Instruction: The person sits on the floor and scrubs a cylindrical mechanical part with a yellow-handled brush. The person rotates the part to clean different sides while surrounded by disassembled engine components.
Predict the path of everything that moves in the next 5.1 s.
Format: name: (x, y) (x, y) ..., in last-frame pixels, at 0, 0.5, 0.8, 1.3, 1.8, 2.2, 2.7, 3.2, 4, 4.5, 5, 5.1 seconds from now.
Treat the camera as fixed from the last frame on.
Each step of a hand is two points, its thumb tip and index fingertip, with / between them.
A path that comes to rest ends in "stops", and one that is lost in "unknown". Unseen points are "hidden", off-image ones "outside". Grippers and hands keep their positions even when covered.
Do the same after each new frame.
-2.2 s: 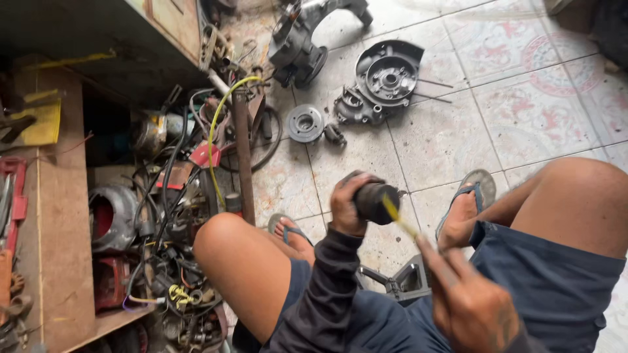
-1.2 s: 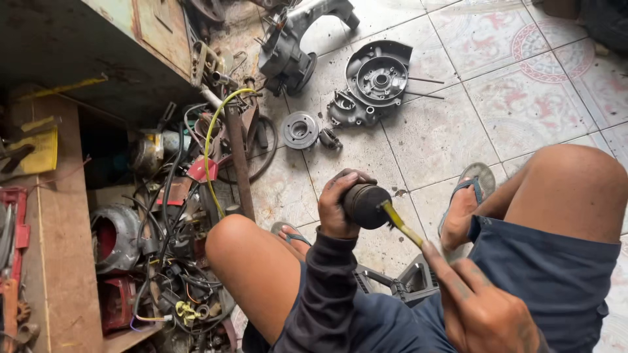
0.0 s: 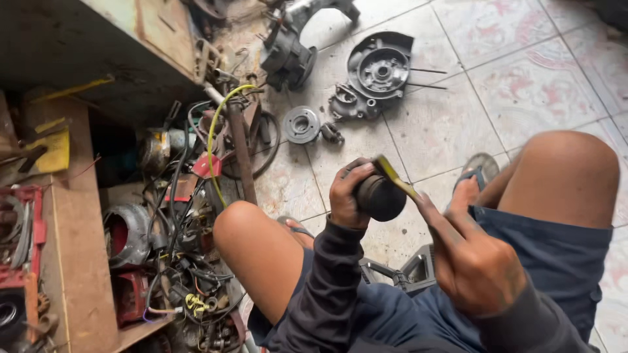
dark metal piston: (379, 196) (380, 199) (366, 192) (369, 186) (371, 180) (351, 176) (349, 177) (357, 181) (370, 187) (370, 186) (359, 180) (368, 186)
yellow-handled wire brush: (409, 191) (420, 203) (402, 210) (400, 203) (384, 194) (391, 210) (380, 218) (381, 210) (388, 182) (393, 189) (393, 199) (390, 183)
left hand: (368, 165)/(368, 164) (372, 171)/(379, 172) (354, 164)/(363, 168) (355, 160)/(368, 167) (348, 159)/(356, 161) (328, 159)/(331, 161) (326, 159)/(334, 163) (338, 161)/(346, 164) (348, 164)/(351, 171) (350, 164)/(353, 173) (339, 158)/(345, 164) (348, 163)/(353, 171)
right hand: (443, 232)/(421, 195) (456, 249)/(434, 214) (434, 254)/(414, 221) (425, 247)/(408, 210) (416, 233)/(393, 201) (422, 245)/(400, 217) (410, 255)/(389, 223) (412, 251)/(394, 216) (414, 216)/(398, 185) (425, 225)/(401, 193) (422, 241)/(401, 204) (423, 221)/(399, 186)

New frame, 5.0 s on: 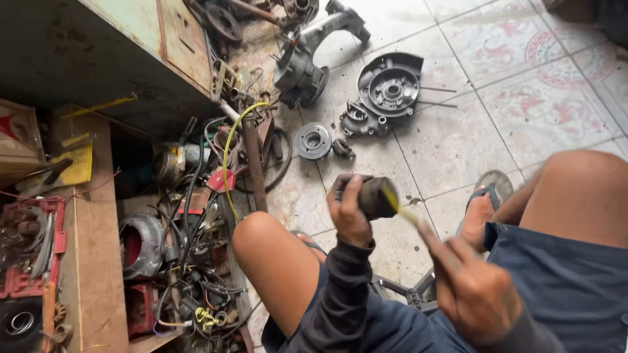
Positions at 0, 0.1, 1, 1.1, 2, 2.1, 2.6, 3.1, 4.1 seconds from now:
dark metal piston: (376, 198) (384, 204) (368, 204) (378, 210) (390, 220) (394, 226) (377, 209) (391, 212) (382, 166)
yellow-handled wire brush: (411, 219) (408, 203) (418, 227) (419, 218) (411, 215) (421, 223) (483, 220) (456, 215) (420, 136)
left hand: (356, 177)/(362, 183) (365, 182)/(369, 190) (351, 180)/(358, 183) (364, 183)/(375, 189) (371, 190)/(386, 189) (385, 192)/(396, 196) (366, 184)/(373, 185) (381, 190)/(385, 192) (370, 138)/(380, 141)
right hand: (440, 261)/(420, 224) (441, 241)/(417, 206) (450, 265)/(428, 233) (453, 261)/(432, 227) (444, 255)/(421, 221) (456, 264)/(436, 231) (500, 261)/(495, 219) (456, 182)/(476, 210) (424, 99)/(433, 116)

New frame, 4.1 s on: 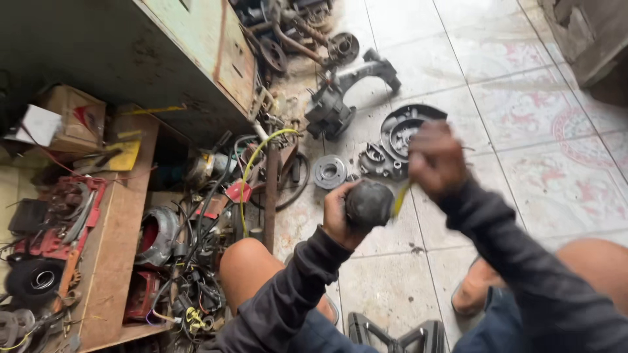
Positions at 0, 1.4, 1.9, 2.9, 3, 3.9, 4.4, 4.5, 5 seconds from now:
dark metal piston: (369, 204) (378, 193) (379, 205) (369, 207) (367, 209) (373, 223) (371, 225) (371, 217) (374, 217)
yellow-handled wire brush: (406, 184) (416, 165) (408, 159) (409, 154) (398, 184) (404, 190) (388, 196) (400, 162) (400, 159)
left hand: (363, 178)/(371, 182) (373, 179)/(393, 189) (376, 193)/(391, 201) (371, 184)/(376, 196) (368, 185)/(369, 196) (371, 190)/(391, 197) (375, 205)/(382, 211) (373, 199)/(382, 207) (374, 192)/(380, 199)
right hand: (413, 154)/(421, 170) (416, 134)/(431, 149) (411, 134)/(419, 149) (412, 127)/(421, 143) (391, 155)/(402, 170) (398, 162)/(405, 174) (377, 168)/(391, 184) (403, 138)/(412, 150) (402, 132)/(414, 146)

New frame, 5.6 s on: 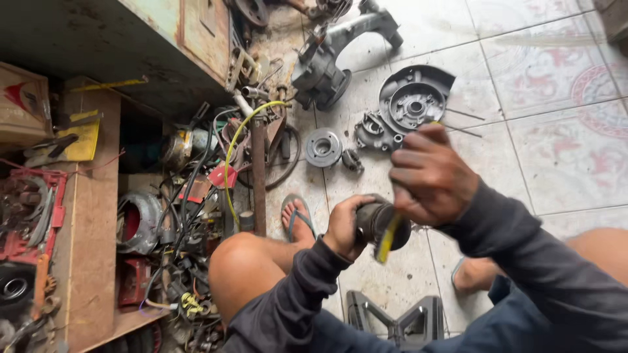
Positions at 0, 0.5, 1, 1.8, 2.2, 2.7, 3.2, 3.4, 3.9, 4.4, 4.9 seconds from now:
dark metal piston: (382, 226) (384, 220) (384, 215) (380, 223) (377, 222) (378, 225) (372, 227) (368, 221) (376, 225) (383, 234) (390, 239)
yellow-handled wire brush: (396, 217) (392, 202) (402, 185) (419, 150) (405, 178) (414, 158) (419, 147) (385, 239) (394, 202) (406, 175) (416, 177)
left hand: (376, 193)/(382, 202) (385, 205)/(386, 195) (373, 190)/(380, 197) (374, 208)/(375, 202) (368, 197)/(377, 204) (364, 202)/(375, 206) (359, 203)/(372, 206) (370, 199)/(376, 198) (366, 200)/(376, 199) (380, 212)/(388, 210) (391, 211)/(398, 212)
right hand: (390, 187)/(406, 192) (386, 178)/(402, 182) (395, 171)/(404, 171) (429, 116)/(447, 128) (403, 165)/(410, 161) (425, 125)/(434, 140) (429, 119)/(443, 132) (375, 216)/(387, 215) (389, 187)/(405, 181) (404, 149)/(418, 152) (419, 140)/(435, 156)

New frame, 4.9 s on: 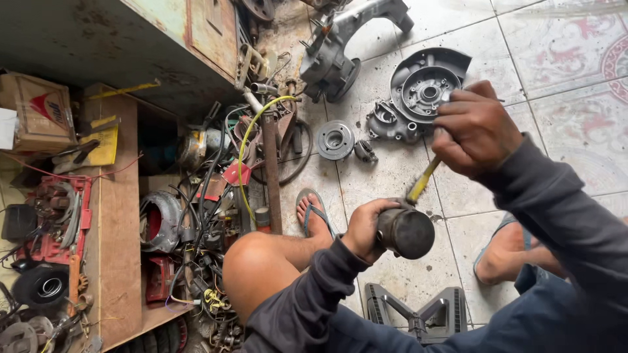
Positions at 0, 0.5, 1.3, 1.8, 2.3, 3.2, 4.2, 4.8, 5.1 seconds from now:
dark metal piston: (405, 231) (404, 226) (407, 217) (406, 222) (401, 222) (401, 219) (391, 204) (386, 203) (386, 201)
yellow-handled wire brush: (432, 167) (438, 165) (420, 190) (438, 168) (423, 189) (416, 201) (425, 168) (427, 155) (415, 183)
left hand: (406, 202)/(413, 204) (398, 198)/(405, 201) (395, 189)/(404, 192) (392, 195)/(404, 199) (387, 194)/(400, 200) (389, 195)/(397, 198) (364, 189)/(377, 185) (358, 191)/(369, 188) (360, 192)/(367, 185)
right hand: (435, 128)/(452, 144) (440, 128)/(457, 146) (415, 165)/(433, 170) (454, 135)/(472, 148) (422, 161)/(443, 166) (422, 169)/(431, 174) (438, 134)/(452, 147) (442, 126)/(458, 135) (425, 150)/(436, 164)

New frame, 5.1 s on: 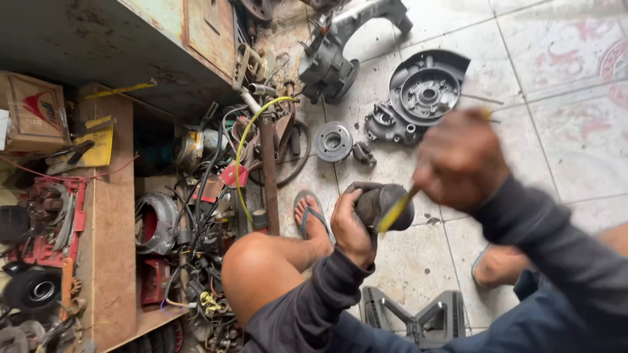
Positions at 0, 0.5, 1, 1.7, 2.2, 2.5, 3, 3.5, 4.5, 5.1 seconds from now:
dark metal piston: (385, 208) (385, 211) (386, 215) (389, 219) (391, 218) (397, 233) (394, 243) (393, 249) (400, 242) (397, 241)
yellow-handled wire brush: (413, 191) (412, 191) (431, 163) (422, 184) (420, 186) (442, 167) (436, 166) (427, 197) (415, 231) (425, 187)
left hand: (358, 199)/(365, 192) (356, 196)/(374, 192) (358, 196)/(380, 196) (359, 199)/(382, 199) (365, 199)/(379, 193) (396, 228)/(385, 210) (410, 231)/(406, 218) (403, 209)/(412, 211) (398, 212)/(401, 223) (386, 209)/(398, 211)
right hand: (423, 158)/(434, 171) (422, 157)/(434, 170) (447, 133)/(464, 145) (432, 150)/(445, 165) (423, 154)/(438, 166) (451, 122)/(464, 146) (439, 124)/(457, 144) (425, 161)/(434, 171) (405, 196)/(422, 198) (428, 151)/(448, 162)

